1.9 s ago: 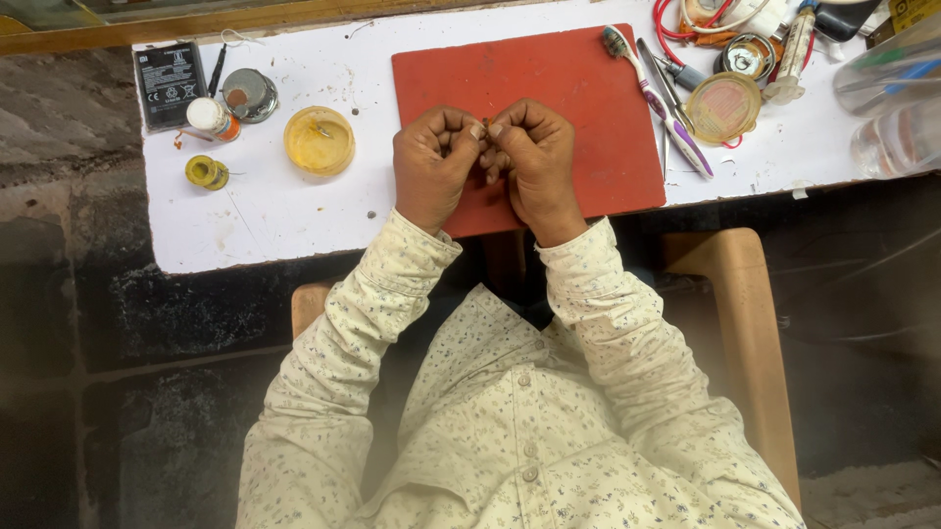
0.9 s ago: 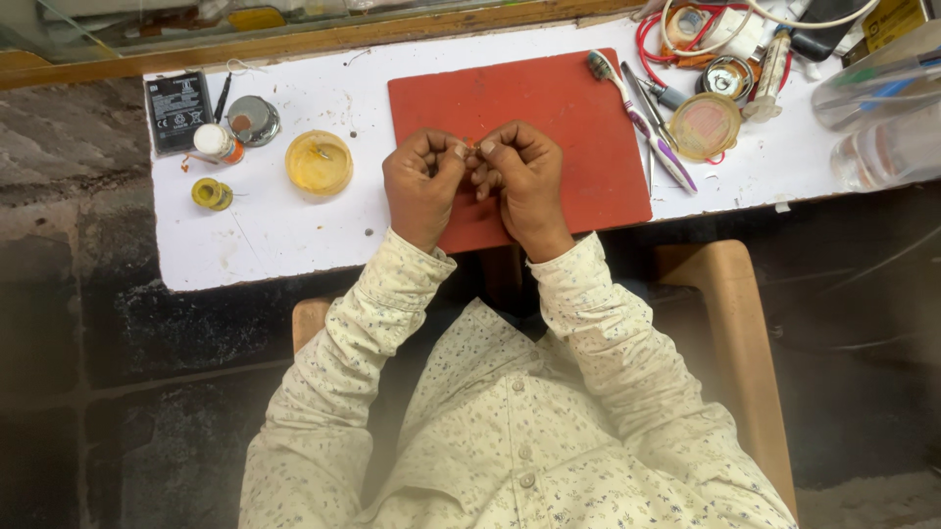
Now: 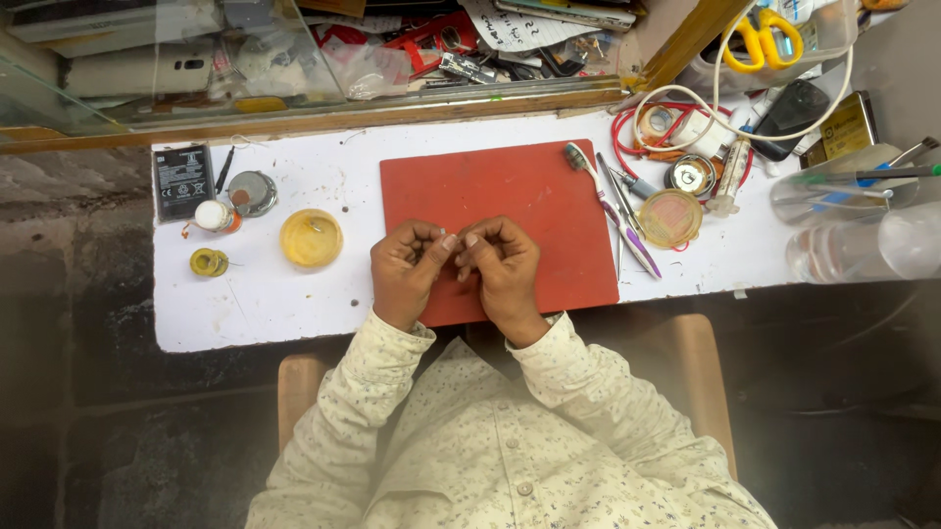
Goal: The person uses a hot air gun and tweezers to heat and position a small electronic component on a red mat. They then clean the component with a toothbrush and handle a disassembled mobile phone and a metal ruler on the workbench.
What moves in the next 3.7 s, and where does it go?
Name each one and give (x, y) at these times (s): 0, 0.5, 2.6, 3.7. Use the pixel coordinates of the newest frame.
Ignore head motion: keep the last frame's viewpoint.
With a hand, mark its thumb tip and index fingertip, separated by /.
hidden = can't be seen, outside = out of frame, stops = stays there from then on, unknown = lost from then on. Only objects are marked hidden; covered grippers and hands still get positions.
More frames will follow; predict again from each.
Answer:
small wired electronic component: (456, 238) (450, 221) (461, 233) (426, 227)
left hand: (449, 239)/(446, 241) (450, 226)/(450, 228) (460, 237)/(458, 240) (428, 216)/(421, 217)
right hand: (473, 236)/(469, 240) (479, 224)/(475, 228) outside (500, 389)/(488, 368)

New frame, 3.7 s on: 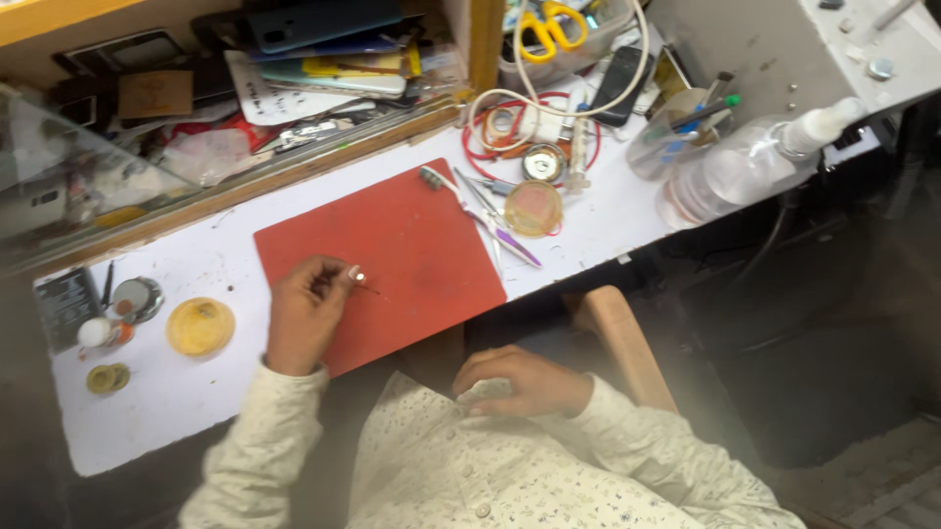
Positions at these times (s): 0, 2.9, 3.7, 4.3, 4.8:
clear spray bottle: (743, 169) (743, 169) (743, 169) (713, 153) (619, 142)
clear cup of pens: (669, 140) (669, 140) (669, 140) (636, 117) (584, 98)
left hand: (360, 269)/(355, 271) (555, 39)/(541, 19) (663, 181)/(663, 77) (598, 156)/(597, 121) (544, 144)/(529, 119)
right hand: (473, 413)/(459, 395) (472, 378)/(466, 363) (539, 293)/(556, 292) (619, 190)/(712, 158) (548, 180)/(628, 147)

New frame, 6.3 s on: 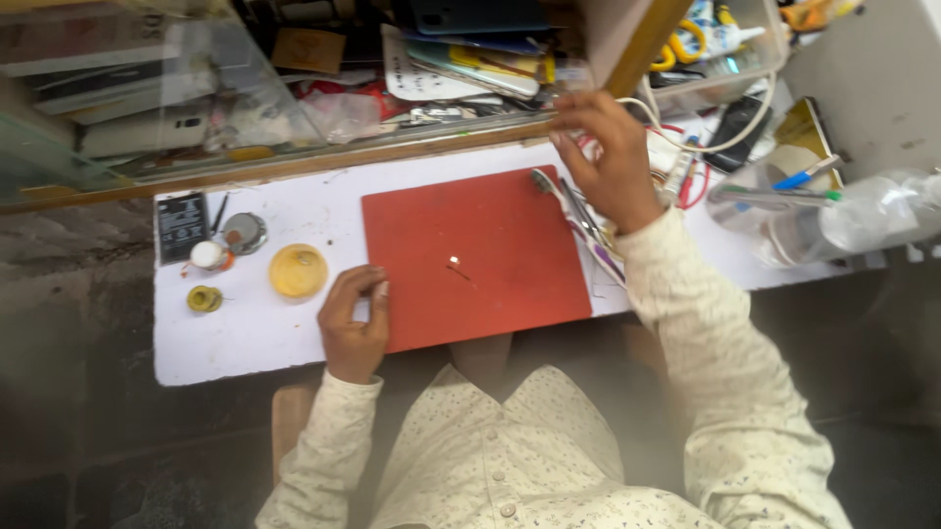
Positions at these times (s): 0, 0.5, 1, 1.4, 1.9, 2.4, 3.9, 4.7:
stack of phone covers with blue back panel: (473, 29) (481, 34) (489, 23) (493, 22) (490, 40) (486, 42) (491, 50) (489, 1)
left hand: (381, 285)/(379, 276) (401, 295)/(397, 288) stops
right hand: (556, 138)/(558, 125) (504, 56)/outside (530, 34)/outside (540, 31)/outside (519, 68)/(544, 13) (512, 89)/(539, 4) (525, 98)/(527, 26) (543, 27)/outside

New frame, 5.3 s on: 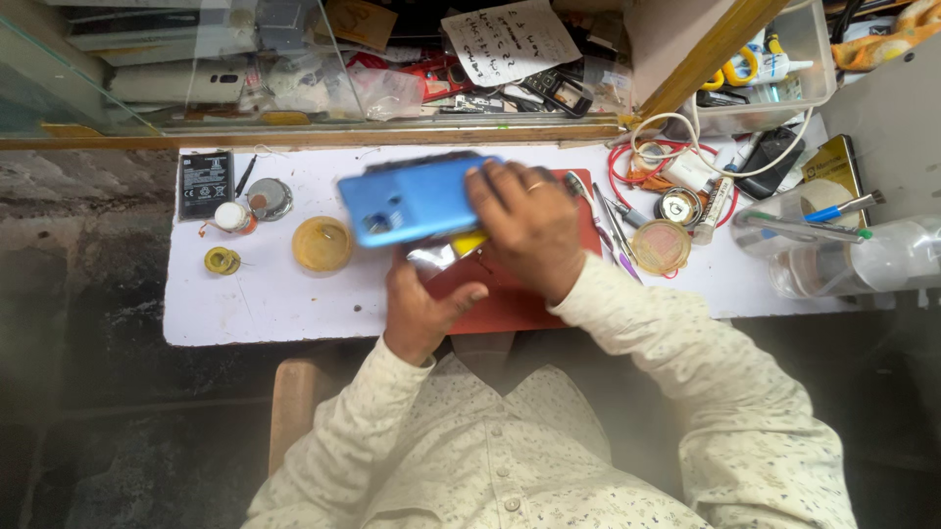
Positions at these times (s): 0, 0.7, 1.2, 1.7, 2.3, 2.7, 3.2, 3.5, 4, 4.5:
stack of phone covers with blue back panel: (419, 203) (398, 202) (397, 204) (401, 207) (404, 213) (410, 213) (409, 213) (410, 212) (385, 211) (369, 190)
handwritten paper note: (509, 41) (509, 41) (497, 46) (509, 41) (551, 26) stops
bunch of dark phones and parts: hidden hidden hidden hidden hidden hidden hidden hidden (398, 167) (422, 186)
left hand: (474, 282)/(434, 227) (411, 224)/(395, 196) (410, 227)/(398, 206) (415, 229)/(403, 207) (418, 235)/(406, 211) (425, 237)/(415, 215) (426, 237)/(412, 209) (426, 236)/(408, 208) (430, 219)/(408, 193) (425, 216)/(407, 191)
right hand: (487, 214)/(478, 170) (475, 241)/(478, 213) (507, 84)/(512, 28) unknown

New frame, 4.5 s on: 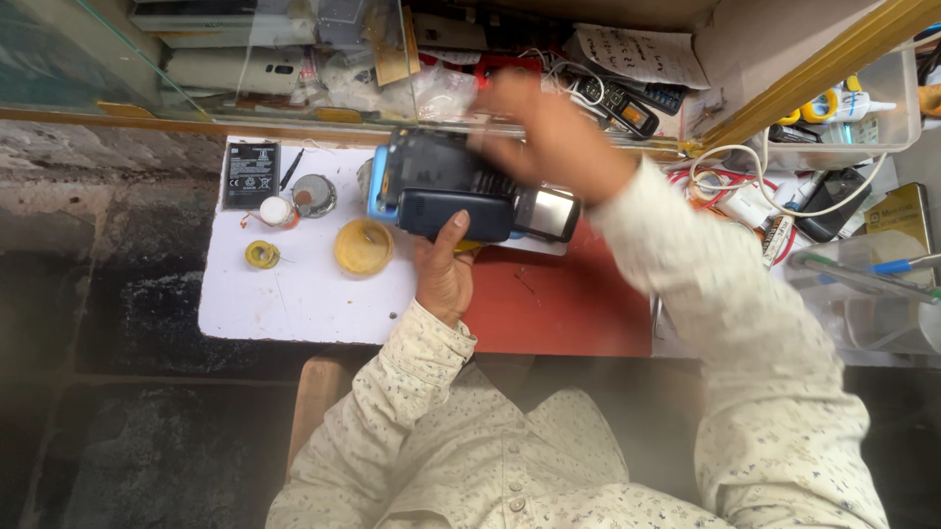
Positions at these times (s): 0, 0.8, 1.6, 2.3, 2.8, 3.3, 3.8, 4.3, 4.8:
small wired electronic component: (522, 278) (522, 278) (522, 278) (522, 278) (522, 278) (514, 260) (265, 295) (273, 282) (269, 285)
stack of phone covers with blue back panel: (412, 188) (442, 167) (453, 141) (548, 68) (548, 84) (548, 84) hidden hidden hidden
bunch of dark phones and parts: (463, 188) (495, 173) (506, 147) (608, 74) (601, 85) (601, 85) hidden hidden hidden
flat metal file: hidden hidden (570, 88) (864, 281) (786, 277) (700, 321) (526, 292) (544, 301) (544, 301)
red work mat: (544, 279) (544, 279) (544, 279) (544, 279) (544, 279) (544, 279) (544, 279) (544, 279) (561, 261)
purple and white toothbrush: (654, 263) (654, 263) (654, 263) (654, 263) (654, 263) (654, 263) (654, 263) (654, 263) (670, 249)
round tin with pinkish lid: (705, 276) (705, 276) (705, 276) (705, 276) (705, 276) (705, 276) (705, 276) (705, 276) (724, 266)
left hand: (462, 218)/(444, 190) (465, 220)/(449, 192) (465, 176)/(457, 152) (518, 24)/(518, 38) (522, 220)/(512, 200) (507, 244)/(488, 237) (263, 293)/(253, 296) (266, 285)/(262, 283) (451, 291)/(418, 243)
right hand: (482, 141)/(474, 114) (457, 44)/(460, 16) (591, 64)/(589, 42) (777, 250)/(811, 238) (746, 271)/(756, 266) (691, 308)/(697, 291) (541, 279)/(534, 269) (684, 284)/(696, 272) (678, 293)/(682, 279)

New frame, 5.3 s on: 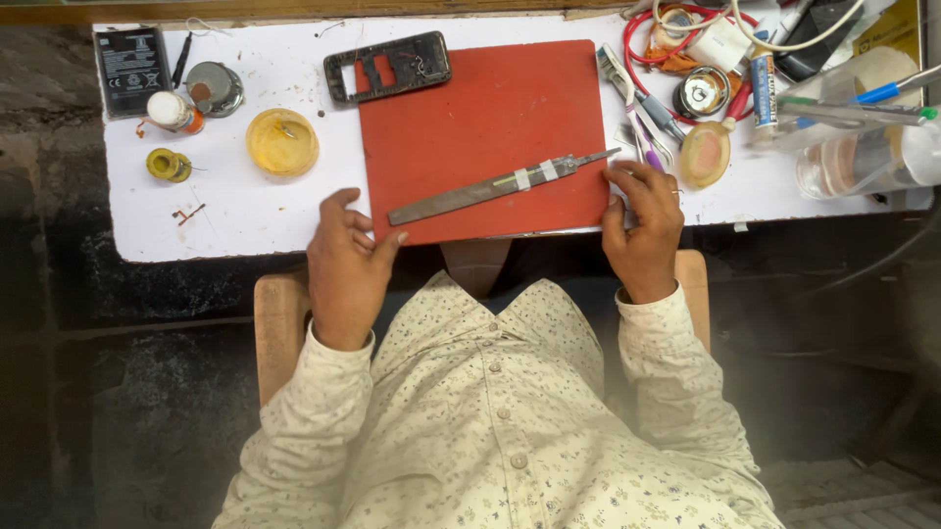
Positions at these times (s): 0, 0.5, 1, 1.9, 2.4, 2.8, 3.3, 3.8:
black phone housing frame: (387, 68) (387, 68) (387, 68) (387, 68) (400, 69) (497, 36) (389, 60) (291, 48)
left hand: (403, 235)/(358, 192) (410, 228)/(376, 180) (392, 197)/(372, 154) (368, 191)/(326, 164) (340, 168)/(227, 134) stops
right hand: (614, 198)/(607, 168) (608, 198)/(614, 161) (598, 236)/(620, 191) (583, 192)/(600, 157) (429, 103)/(415, 34) (526, 83)/(530, 5) (427, 105)/(427, 24) (362, 113)/(352, 51)

